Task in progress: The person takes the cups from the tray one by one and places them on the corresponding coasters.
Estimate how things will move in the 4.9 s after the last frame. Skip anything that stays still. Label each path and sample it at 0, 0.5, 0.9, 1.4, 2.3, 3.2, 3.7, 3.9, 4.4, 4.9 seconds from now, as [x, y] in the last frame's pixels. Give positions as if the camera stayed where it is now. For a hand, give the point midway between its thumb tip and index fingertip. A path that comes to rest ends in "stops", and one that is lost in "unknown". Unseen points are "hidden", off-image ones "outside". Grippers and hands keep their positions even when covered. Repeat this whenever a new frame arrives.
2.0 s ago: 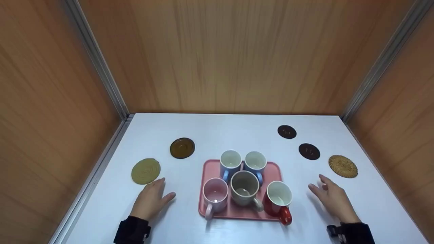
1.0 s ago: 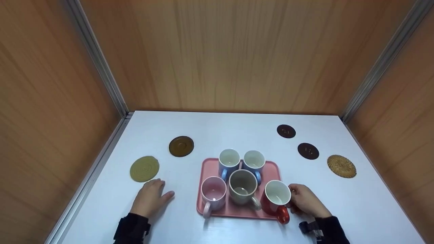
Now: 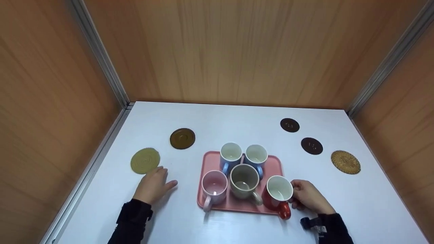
brown round coaster: [182, 138] [182, 138] [182, 138] [184, 137] [199, 125] stops
left hand: [168, 177] [171, 161] [181, 155] [183, 152] [200, 142] [202, 135] [202, 135] [201, 135] [193, 153] [181, 177]

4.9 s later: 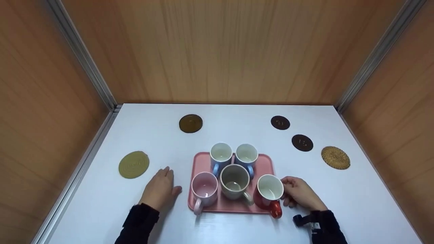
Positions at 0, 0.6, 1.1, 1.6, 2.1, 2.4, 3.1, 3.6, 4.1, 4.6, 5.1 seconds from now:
olive green coaster: [134, 165] [134, 165] [133, 164] [134, 165] [137, 166] [136, 166] [150, 162] [160, 158] [163, 156] [169, 154] [174, 152]
left hand: [171, 180] [145, 184] [142, 182] [144, 184] [144, 183] [144, 182] [156, 180] [165, 173] [169, 172] [175, 170] [177, 167]

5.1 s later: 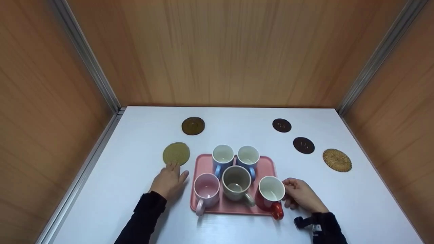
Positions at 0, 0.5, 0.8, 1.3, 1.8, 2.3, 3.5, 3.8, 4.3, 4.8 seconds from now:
olive green coaster: [176, 154] [178, 153] [178, 153] [179, 153] [182, 152] [185, 151] [193, 147] [194, 147] [196, 144] [199, 143]
left hand: [179, 169] [181, 168] [181, 168] [181, 168] [185, 167] [186, 166] [197, 161] [197, 160] [199, 158] [202, 158]

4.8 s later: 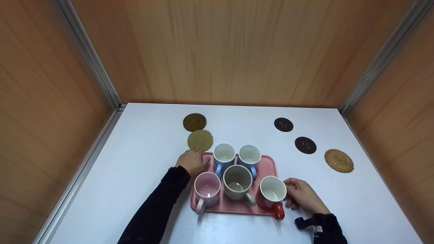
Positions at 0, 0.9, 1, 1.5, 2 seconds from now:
olive green coaster: [200, 141] [208, 135] [210, 134] [214, 130] [219, 128]
left hand: [202, 156] [207, 153] [207, 152] [212, 144] [216, 142]

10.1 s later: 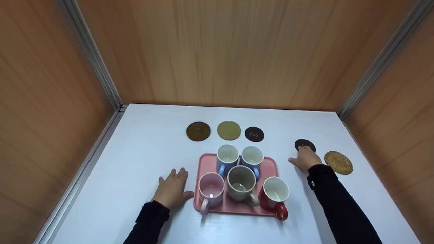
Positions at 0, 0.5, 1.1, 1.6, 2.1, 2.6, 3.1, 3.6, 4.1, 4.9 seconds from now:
small dark patterned coaster: [305, 147] [305, 147] [301, 146] [294, 146] [292, 146] [288, 145] stops
right hand: [292, 153] [292, 154] [289, 154] [285, 154] stops

